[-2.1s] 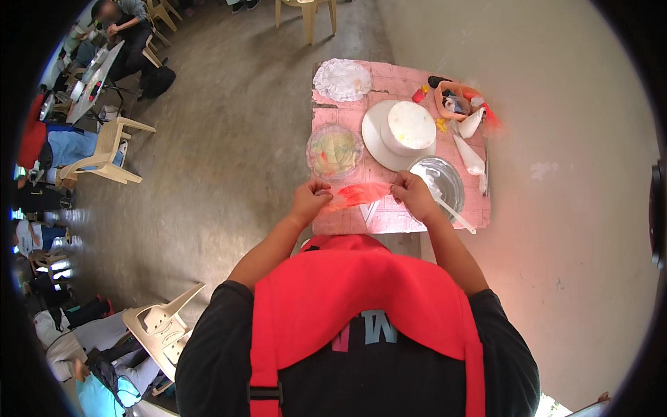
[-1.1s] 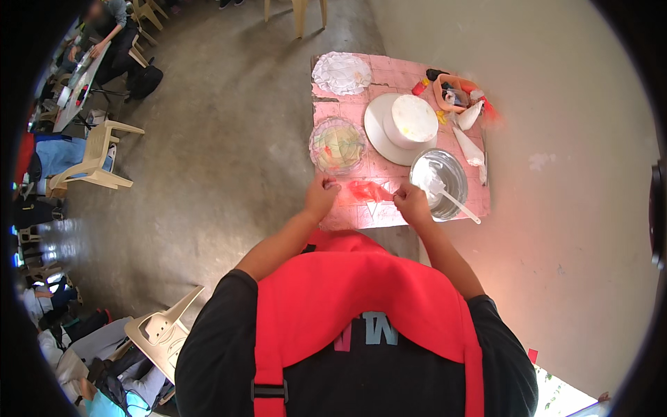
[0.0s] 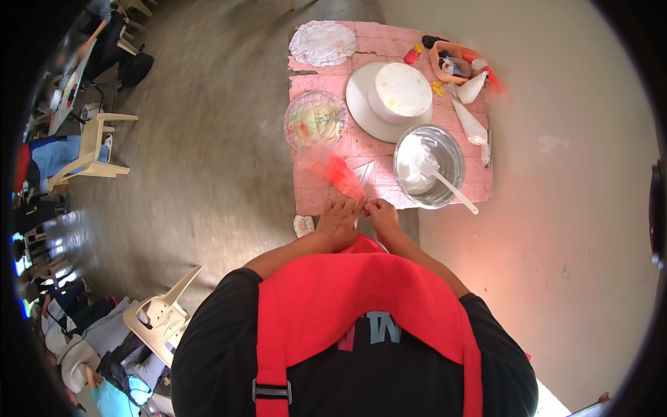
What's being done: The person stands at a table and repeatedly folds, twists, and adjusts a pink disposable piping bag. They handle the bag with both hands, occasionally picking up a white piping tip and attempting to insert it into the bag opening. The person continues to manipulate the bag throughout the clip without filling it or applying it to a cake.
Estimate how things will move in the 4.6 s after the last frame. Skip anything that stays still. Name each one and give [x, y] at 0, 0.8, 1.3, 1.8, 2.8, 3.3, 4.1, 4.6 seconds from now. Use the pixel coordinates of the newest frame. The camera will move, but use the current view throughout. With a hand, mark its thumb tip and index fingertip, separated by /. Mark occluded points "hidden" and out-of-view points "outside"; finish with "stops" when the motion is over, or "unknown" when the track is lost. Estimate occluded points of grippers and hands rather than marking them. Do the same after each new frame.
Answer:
clear piping bag with red icing: [338, 174] [330, 169] [331, 171] [329, 170] [333, 172] [330, 171] [313, 175] [314, 175]
left hand: [353, 225]/[362, 198] [350, 218]/[352, 187] [341, 209]/[341, 181] [336, 204]/[333, 174] [340, 193]/[332, 163] [311, 155]/[294, 138] [294, 194]/[290, 190] [301, 199]/[297, 197]
right hand: [367, 204]/[365, 208] [361, 202]/[365, 206] [364, 201]/[365, 205] [363, 202]/[365, 205] [364, 201]/[366, 205] [363, 200]/[363, 205] [355, 149]/[355, 147] [350, 186]/[373, 172]

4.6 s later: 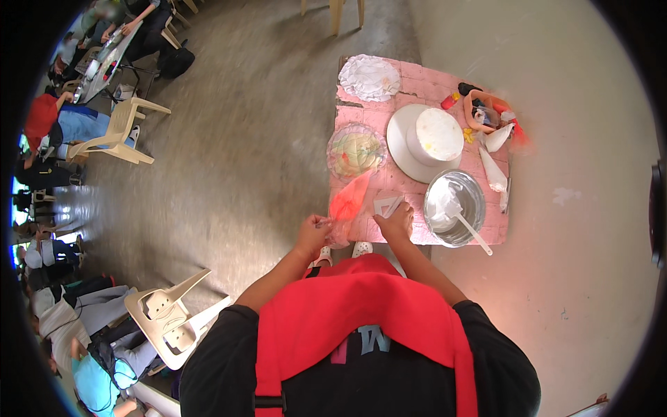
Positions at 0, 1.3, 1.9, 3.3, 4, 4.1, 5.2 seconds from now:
clear piping bag with red icing: [347, 202] [367, 213] [364, 215] stops
clear triangular plastic scraper: [388, 206] [389, 205] [388, 196] [384, 197] [377, 202] [376, 203] [358, 234]
left hand: [331, 223]/[327, 220] [347, 210]/[342, 204] [386, 179]/[386, 177] [384, 179]/[384, 178] [386, 177]/[387, 177] [386, 177]/[387, 177] [347, 242]/[341, 241]
right hand: [378, 217]/[401, 207] [395, 209]/[395, 200] [396, 205]/[396, 194] [392, 208]/[390, 200] [388, 210]/[384, 204] [387, 212]/[384, 205] [368, 247]/[366, 239]

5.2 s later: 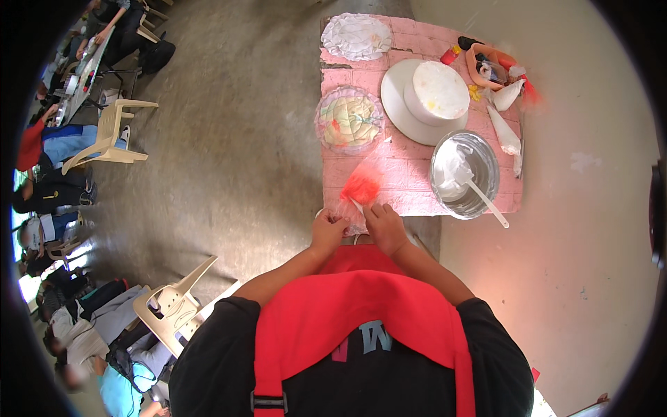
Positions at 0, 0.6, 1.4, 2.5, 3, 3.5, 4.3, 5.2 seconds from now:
clear piping bag with red icing: [361, 188] [357, 183] [339, 185] [347, 181] [351, 186] [347, 183] [348, 178] [352, 181]
clear triangular plastic scraper: [359, 210] [394, 179] [378, 179] [395, 180] stops
left hand: [348, 217]/[342, 217] [344, 211]/[309, 183] [317, 193]/[317, 183] [334, 175]/[326, 179] [344, 186]/[340, 189] [338, 185]/[336, 181] [331, 181]/[332, 178] [338, 188]/[337, 186]
right hand: [371, 221]/[368, 214] [391, 190]/[408, 168] [382, 179]/[380, 171] [362, 186]/[363, 185] [355, 188]/[356, 189] [351, 190]/[351, 186] [370, 170]/[369, 165] [368, 172]/[369, 171]

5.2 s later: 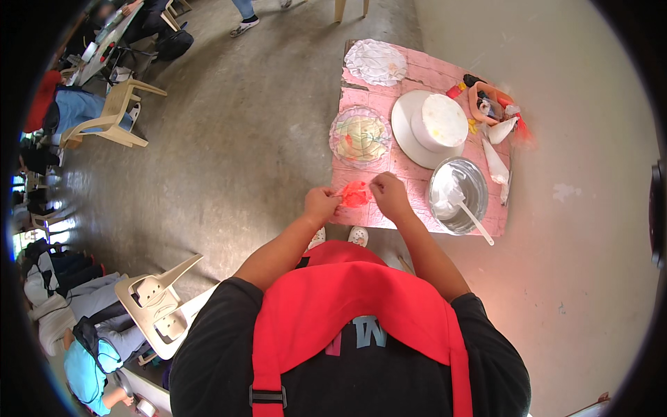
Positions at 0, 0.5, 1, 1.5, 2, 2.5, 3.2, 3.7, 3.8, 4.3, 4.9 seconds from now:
left hand: [340, 199]/[339, 197] [341, 201]/[340, 200] [343, 200]/[343, 199] [345, 199]/[343, 201] [347, 198]/[344, 201] [345, 199]/[343, 201] [344, 199]/[341, 204] [333, 193]/[326, 198] [330, 193]/[322, 197] [328, 188]/[327, 200] [338, 193]/[340, 199]
right hand: [371, 186]/[372, 186] [357, 199]/[359, 196] [357, 198]/[356, 195] [381, 189]/[381, 189] [367, 204]/[367, 201] [368, 202]/[369, 200] [385, 187]/[383, 184] [389, 188]/[390, 190] [391, 188]/[393, 193] [393, 172]/[396, 174] [364, 209]/[367, 193]

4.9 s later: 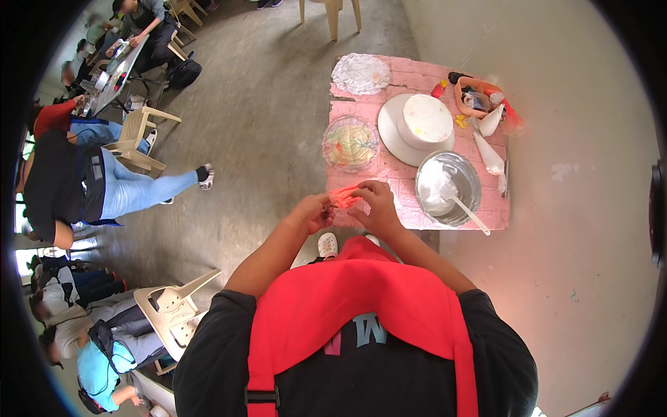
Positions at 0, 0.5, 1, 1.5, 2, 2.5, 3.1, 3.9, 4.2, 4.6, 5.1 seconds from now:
clear piping bag with red icing: [345, 196] [351, 193] [359, 198] [358, 192] [364, 192] [367, 191] stops
clear triangular plastic scraper: [390, 198] [390, 198] [390, 198] [390, 198] [387, 205] [365, 209] [362, 210] [362, 201] [367, 201] [358, 204] [357, 200]
left hand: [332, 197]/[334, 202] [340, 196]/[341, 198] [353, 205]/[355, 207] [349, 208]/[345, 203] [353, 208]/[345, 203] [355, 207]/[349, 203] [353, 208]/[345, 205] [356, 210]/[343, 202] [355, 200]/[350, 202] [353, 209]/[347, 210] [355, 210]/[348, 211]
right hand: [356, 209]/[356, 193] [361, 202]/[365, 197] [364, 216]/[361, 210] [387, 207]/[406, 198] [383, 213]/[394, 202] [371, 214]/[370, 209] [371, 217]/[370, 213] [373, 209]/[371, 204] [370, 208]/[373, 201] [364, 210]/[364, 205] [365, 209]/[363, 205]

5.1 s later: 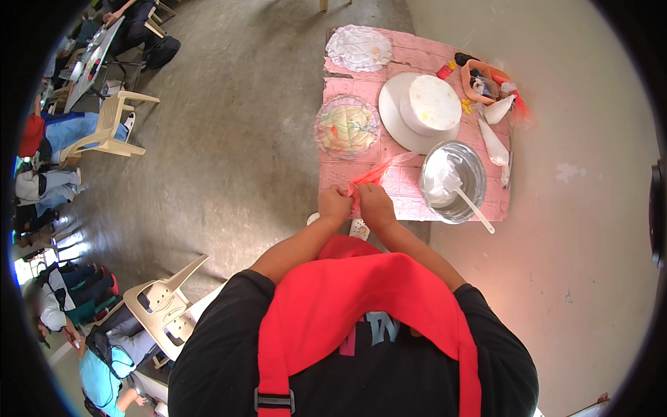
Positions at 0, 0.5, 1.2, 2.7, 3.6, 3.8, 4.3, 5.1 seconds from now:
clear triangular plastic scraper: [354, 189] [353, 190] [379, 190] [385, 209] [347, 189] [352, 185] [351, 186] [371, 186]
left hand: [351, 196]/[343, 198] [351, 196]/[345, 198] [351, 197]/[346, 197] [354, 193]/[356, 189] [344, 192]/[342, 192] [345, 191]/[343, 191] [346, 189]/[345, 189] [342, 189]/[341, 185]
right hand: [362, 199]/[361, 193] [363, 199]/[360, 190] [381, 195]/[382, 194] [386, 214]/[391, 208] [355, 199]/[351, 194] [361, 192]/[359, 187] [359, 195]/[357, 189] [370, 191]/[374, 183]

